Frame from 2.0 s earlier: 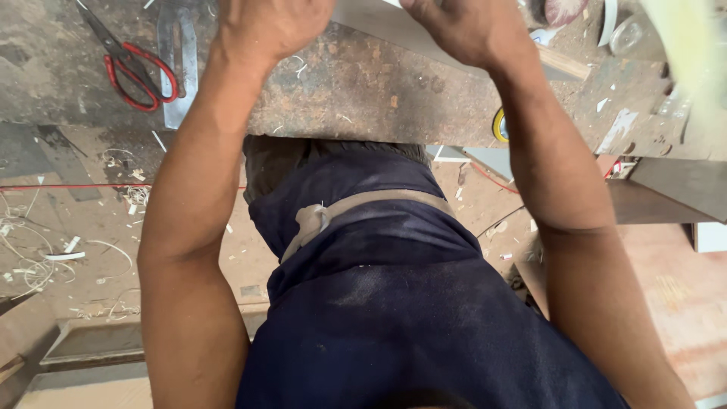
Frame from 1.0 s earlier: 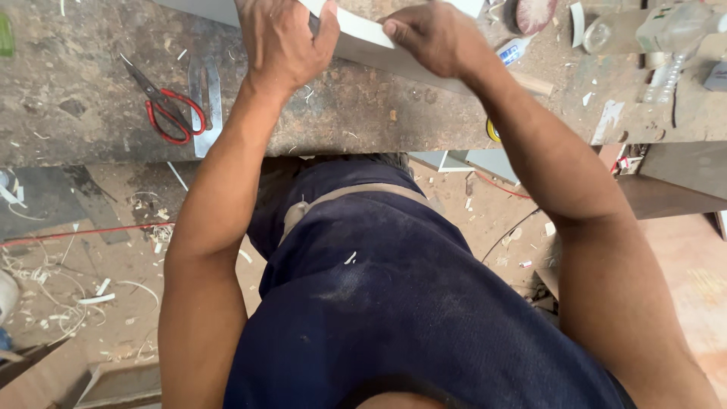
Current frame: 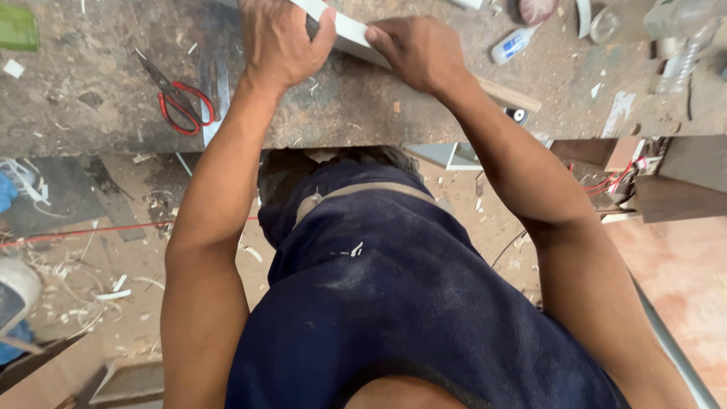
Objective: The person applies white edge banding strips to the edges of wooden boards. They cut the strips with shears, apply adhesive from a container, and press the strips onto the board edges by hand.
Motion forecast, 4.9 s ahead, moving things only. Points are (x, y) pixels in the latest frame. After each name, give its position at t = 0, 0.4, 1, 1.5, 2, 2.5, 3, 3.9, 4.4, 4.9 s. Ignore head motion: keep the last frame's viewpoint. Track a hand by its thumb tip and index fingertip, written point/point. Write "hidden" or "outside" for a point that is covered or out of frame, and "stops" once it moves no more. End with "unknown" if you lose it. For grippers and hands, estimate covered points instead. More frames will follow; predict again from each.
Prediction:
red-handled shears: (174, 97) (174, 97) (174, 97) (195, 96) (211, 94) (320, 101) (328, 76) (339, 84) (342, 72) (342, 75)
notched white plywood board: (358, 48) (355, 45) (347, 39) (358, 42) (362, 42) (359, 37) (370, 54) (367, 31) stops
long white edge banding strip: (324, 16) (318, 10) outside outside outside outside outside outside outside outside
left hand: (324, 17)/(316, 12) (332, 15)/(326, 9) (293, 16)/outside (214, 114)/(201, 118) (225, 104)/(221, 103) (320, 114)/(300, 101) (325, 104)/(286, 69) (337, 90)/(308, 101) (336, 79)/(313, 99) (335, 85)/(311, 98)
right hand: (372, 33)/(372, 28) (350, 17)/(363, 32) (344, 33)/outside (348, 27)/outside (347, 33)/(354, 12) (346, 27)/outside outside/(378, 22) (349, 27)/(349, 4) (346, 34)/(349, 3) (348, 37)/(350, 11)

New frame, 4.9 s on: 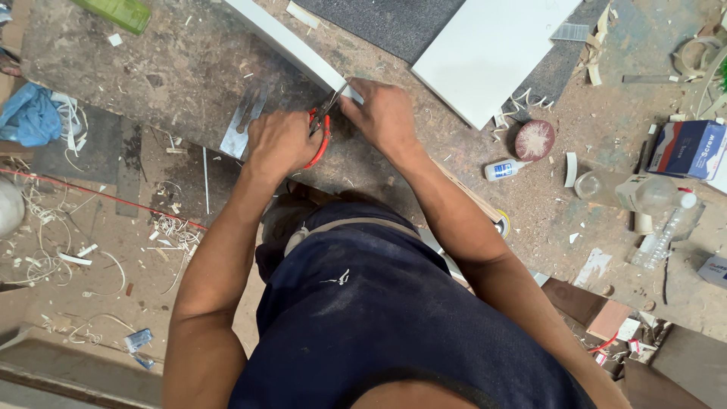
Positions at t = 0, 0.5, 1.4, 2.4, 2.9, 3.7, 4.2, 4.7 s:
red-handled shears: (324, 119) (322, 122) (325, 125) (319, 88) (317, 91) (293, 73) (299, 93) (316, 121)
notched white plywood board: (358, 105) (355, 109) (351, 108) (347, 116) (344, 119) (334, 107) (341, 112) (342, 112)
long white edge banding strip: (290, 43) (286, 45) (291, 24) outside (473, 11) (440, 58) stops
short white edge banding piece: hidden hidden (364, 128) (364, 128) (364, 128) (324, 98) (336, 100) (344, 104)
left hand: (322, 130)/(301, 133) (321, 132)/(303, 137) (320, 138)/(307, 141) (339, 89)/(320, 69) (340, 89)/(321, 70) (323, 76)/(318, 54) (315, 106)/(299, 85) (323, 137)/(291, 138)
right hand: (342, 100)/(351, 85) (342, 103)/(350, 84) (337, 60)/(333, 63) (491, 49)/(484, 48) (472, 88)/(480, 80) (346, 127)/(332, 96) (336, 114)/(350, 95) (337, 117)/(348, 96)

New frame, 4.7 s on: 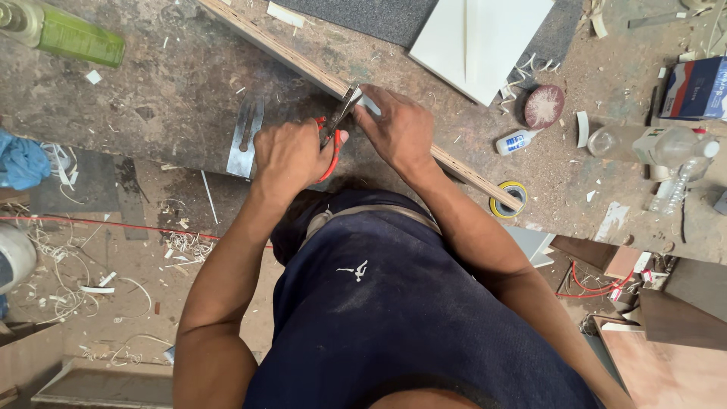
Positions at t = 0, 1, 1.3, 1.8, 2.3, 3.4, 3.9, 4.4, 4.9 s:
red-handled shears: (336, 123) (336, 125) (337, 124) (334, 125) (308, 11) (316, 32) (310, 57) (312, 100) (319, 113)
notched white plywood board: (358, 105) (361, 107) (361, 106) (361, 105) (357, 98) (346, 107) (355, 89) stops
short white edge banding piece: (369, 105) (372, 104) (372, 105) (371, 103) (364, 98) (347, 107) (361, 85) (372, 82) (373, 83)
left hand: (343, 135)/(309, 141) (334, 139)/(312, 149) (334, 139)/(315, 147) (332, 132)/(311, 146) (308, 19)/outside (318, 44)/(304, 7) (327, 55)/(310, 35) (327, 103)/(308, 80) (336, 117)/(313, 95)
right hand: (355, 111)/(363, 86) (354, 109)/(367, 88) (355, 110)/(366, 89) (354, 108)/(367, 90) (352, 104)/(364, 81) (365, 62)/(372, 34) (347, 93)/(360, 68) (358, 95)/(368, 70) (356, 97)/(368, 67)

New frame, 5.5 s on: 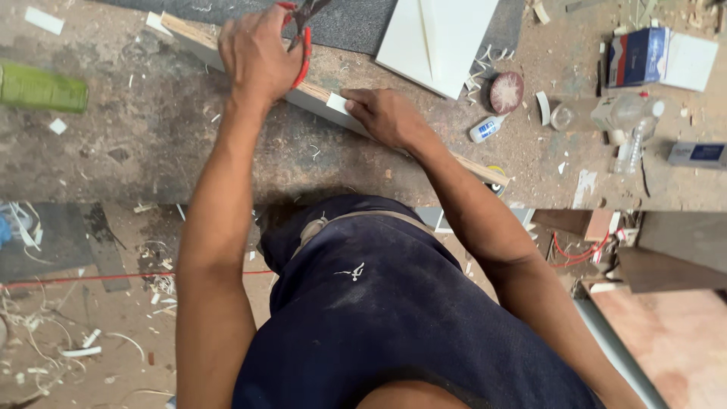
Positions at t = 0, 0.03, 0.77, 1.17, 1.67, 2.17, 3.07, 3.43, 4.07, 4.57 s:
red-handled shears: (300, 25) (302, 26) (295, 26) (127, 42) (184, 91) (179, 95) stops
notched white plywood board: (332, 109) (332, 108) (320, 106) (332, 105) (363, 111) (365, 112) (359, 110) (367, 109) (369, 112) (376, 106)
short white edge banding piece: (338, 103) (339, 104) (337, 102) (336, 100) (384, 111) (380, 112) (378, 108) (380, 105) (383, 116) (385, 110)
flat slotted metal blade: (240, 153) (240, 153) (240, 153) (240, 153) (240, 153) (240, 153) (241, 142) (252, 141) (366, 112) (372, 109)
left hand: (305, 33)/(286, 14) (306, 34)/(286, 17) (299, 31)/(278, 18) (149, 41)/(145, 46) (192, 101)/(175, 98) (355, 126)/(350, 83) (259, 169)/(222, 150) (257, 168)/(248, 157) (359, 118)/(361, 132) (369, 113)/(366, 129)
right hand: (344, 103)/(343, 90) (344, 102)/(342, 90) (322, 88)/(322, 69) (363, 75)/(361, 50) (429, 151)/(439, 126) (423, 147)/(435, 135) (420, 141)/(433, 128) (425, 139)/(440, 125) (427, 147)/(438, 137) (428, 144)/(441, 135)

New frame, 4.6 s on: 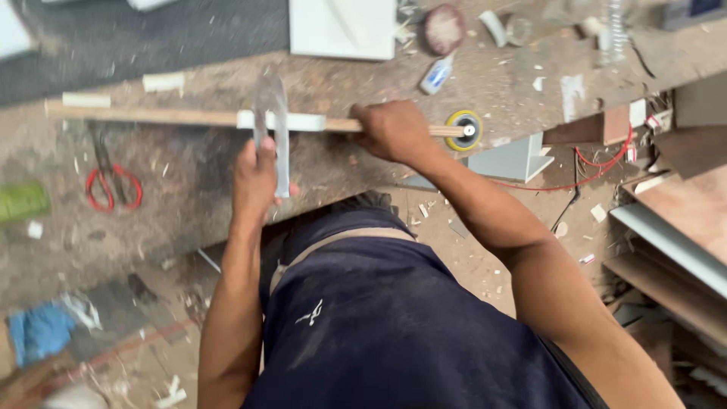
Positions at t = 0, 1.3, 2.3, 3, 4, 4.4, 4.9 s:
notched white plywood board: (278, 123) (267, 130) (243, 115) (233, 124) (277, 121) (267, 127) (242, 108)
short white edge banding piece: (290, 122) (312, 113) (261, 103) (252, 112) (325, 114) (298, 100) (260, 81)
flat slotted metal blade: (271, 131) (253, 179) stops
left hand: (268, 137)/(280, 150) (246, 128)/(227, 117) (242, 128)/(221, 111) (233, 126)/(208, 105) (242, 128)/(223, 112) (245, 137)/(224, 118) (226, 96)/(191, 83)
right hand: (353, 135)/(364, 121) (287, 66)/(279, 20) (238, 38)/(253, 23) (245, 80)/(244, 67) (255, 103)/(256, 93) (253, 119)/(251, 95) (268, 136)/(246, 114)

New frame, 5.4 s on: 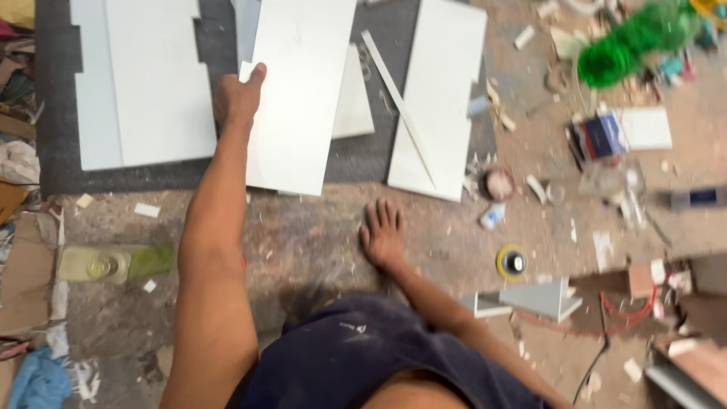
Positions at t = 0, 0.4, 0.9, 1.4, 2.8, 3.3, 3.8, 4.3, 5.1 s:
notched white plywood board: (298, 85) (272, 43) (257, 67) (257, 67) (257, 67) (257, 67) (257, 67) (257, 67) hidden
notched white plywood board: (159, 77) (159, 77) (162, 108) (141, 101) (416, 284) (411, 283) (418, 279) (421, 283) (410, 277)
long white edge banding strip: (400, 108) (400, 108) (400, 108) (400, 108) (400, 108) (400, 108) (441, 169) (462, 187) (519, 266)
left hand: (265, 67)/(245, 84) (243, 25)/(233, 46) (154, 92)/(94, 96) (140, 130)/(95, 142) (343, 293)/(337, 281) (373, 284)/(360, 264) (384, 279)/(378, 257) (417, 285)/(403, 269) (440, 287)/(435, 276)
right hand: (362, 223)/(372, 199) (359, 225)/(366, 200) (364, 228)/(368, 204) (171, 131)/(206, 111) (502, 307)/(491, 286) (474, 359)/(462, 343) (450, 212)/(468, 196) (471, 210)/(464, 208) (469, 269)/(485, 276)

